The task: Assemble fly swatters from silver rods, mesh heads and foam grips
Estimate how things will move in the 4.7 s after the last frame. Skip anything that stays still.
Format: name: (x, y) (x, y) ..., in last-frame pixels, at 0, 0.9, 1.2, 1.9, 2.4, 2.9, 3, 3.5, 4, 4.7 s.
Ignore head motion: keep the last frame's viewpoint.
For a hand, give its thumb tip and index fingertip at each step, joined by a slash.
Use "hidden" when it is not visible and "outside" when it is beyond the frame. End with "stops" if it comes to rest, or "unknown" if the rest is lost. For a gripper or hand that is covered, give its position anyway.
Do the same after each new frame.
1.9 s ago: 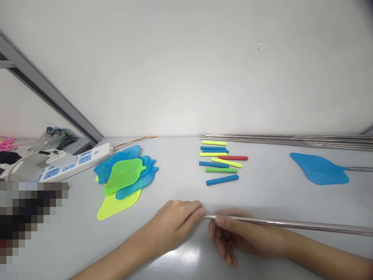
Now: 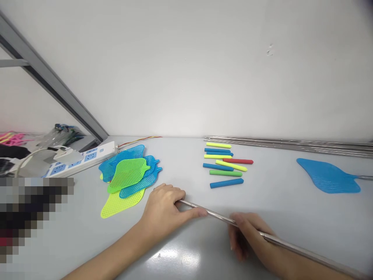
silver telescopic rod: (265, 236) (262, 228) (263, 226) (263, 223) (263, 225) (263, 216) (263, 216) (265, 216) stops
left hand: (204, 209)/(176, 212) (204, 209)/(183, 220) (203, 207)/(184, 220) (203, 206)/(184, 218) (203, 204)/(195, 207) (195, 194)/(187, 191) (194, 192)/(186, 190) (194, 193)/(182, 189) (193, 195)/(185, 199) (195, 198)/(190, 203)
right hand: (231, 210)/(234, 248) (229, 210)/(233, 245) (229, 208)/(233, 242) (230, 207)/(233, 240) (228, 207)/(231, 238) (236, 196)/(234, 227) (236, 195)/(234, 226) (236, 195)/(234, 226) (235, 195)/(234, 226) (233, 197)/(232, 229)

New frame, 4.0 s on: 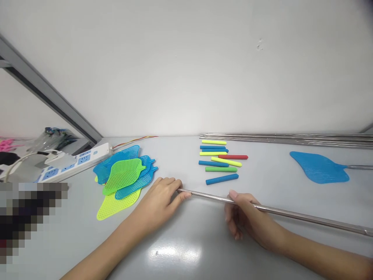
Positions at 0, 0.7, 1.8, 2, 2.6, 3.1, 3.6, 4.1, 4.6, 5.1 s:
silver telescopic rod: (261, 208) (260, 210) (261, 226) (261, 225) (261, 224) (257, 225) (257, 221) (258, 217) (258, 214) (258, 218)
left hand: (189, 193)/(182, 197) (191, 196)/(187, 201) (195, 207)/(186, 209) (194, 206)/(188, 209) (195, 206)/(190, 210) (199, 204)/(189, 202) (193, 196)/(177, 194) (192, 193)/(170, 196) (192, 192)/(173, 198) (191, 192)/(177, 199)
right hand: (230, 190)/(229, 221) (228, 193)/(227, 223) (223, 209)/(226, 241) (223, 210)/(226, 240) (223, 209)/(227, 237) (221, 208)/(224, 234) (223, 204)/(225, 229) (224, 199)/(225, 227) (225, 198)/(225, 225) (222, 202)/(226, 226)

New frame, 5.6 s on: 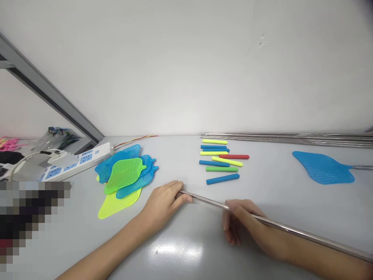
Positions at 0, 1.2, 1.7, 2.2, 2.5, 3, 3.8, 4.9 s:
silver telescopic rod: (261, 219) (262, 222) (262, 222) (265, 212) (267, 200) (267, 198) (265, 206) (265, 207)
left hand: (192, 194)/(178, 201) (193, 199)/(182, 211) (194, 201)/(185, 214) (195, 198)/(188, 206) (185, 187)/(187, 190) (181, 188)/(177, 199) (183, 192)/(175, 204) (186, 196)/(177, 209)
right hand: (226, 198)/(228, 231) (227, 203)/(223, 237) (227, 204)/(224, 239) (229, 197)/(228, 225) (235, 187)/(236, 212) (236, 187)/(236, 211) (234, 192)/(233, 219) (235, 191)/(235, 220)

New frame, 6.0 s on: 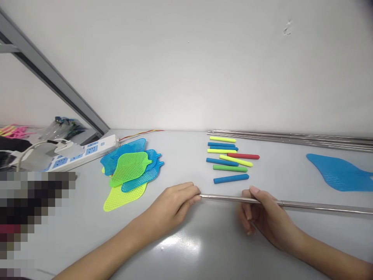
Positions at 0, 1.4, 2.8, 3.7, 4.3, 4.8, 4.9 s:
silver telescopic rod: (281, 203) (278, 203) (281, 213) (284, 218) (285, 221) stops
left hand: (199, 198)/(197, 207) (200, 197)/(199, 202) (199, 214)/(196, 222) (199, 212)/(195, 221) (199, 213)/(195, 224) (201, 214)/(196, 223) (202, 215)/(197, 225)
right hand: (247, 188)/(252, 219) (243, 188)/(247, 217) (244, 195)/(237, 236) (244, 200)/(235, 238) (243, 204)/(237, 243) stops

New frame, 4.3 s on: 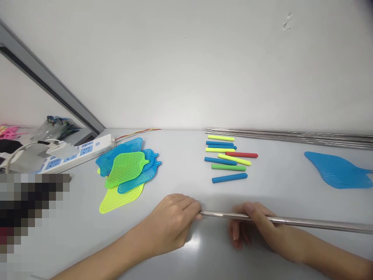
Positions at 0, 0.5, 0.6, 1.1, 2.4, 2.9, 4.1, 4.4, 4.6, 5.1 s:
silver telescopic rod: (284, 221) (284, 221) (285, 222) (285, 224) (286, 225) (287, 220) (281, 229) (282, 230) (282, 229) (286, 215)
left hand: (198, 213)/(193, 225) (200, 214)/(195, 224) (201, 216)/(196, 225) (206, 221)/(203, 224) (195, 205)/(187, 217) (197, 207)/(190, 219) (202, 211)/(203, 212) (203, 210)/(203, 210) (203, 210)/(204, 209) (197, 199)/(198, 202)
right hand: (242, 204)/(236, 243) (241, 203)/(237, 245) (241, 204)/(236, 244) (240, 208)/(234, 246) (238, 204)/(238, 239) (239, 202)/(239, 236) (228, 215)/(233, 235) (228, 216)/(234, 235) (228, 216)/(234, 234) (254, 194)/(263, 227)

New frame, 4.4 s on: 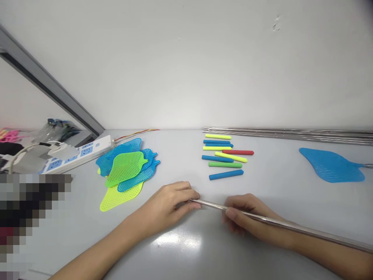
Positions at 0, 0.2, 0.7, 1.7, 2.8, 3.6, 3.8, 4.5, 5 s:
silver telescopic rod: (274, 222) (274, 221) (278, 208) (277, 199) (274, 203) (275, 202) (275, 202) (276, 209) (278, 214)
left hand: (200, 205)/(200, 206) (199, 205)/(201, 205) (194, 195)/(195, 199) (193, 190)/(184, 203) (191, 191)/(181, 204) (195, 194)/(183, 207) (195, 194)/(183, 207) (196, 197)/(180, 209) (198, 202)/(179, 214)
right hand: (223, 210)/(229, 228) (224, 211)/(229, 228) (248, 189)/(257, 220) (249, 181)/(252, 214) (245, 183)/(242, 220) (244, 183)/(244, 221) (244, 183)/(245, 221) (243, 189)/(251, 221) (240, 196)/(244, 223)

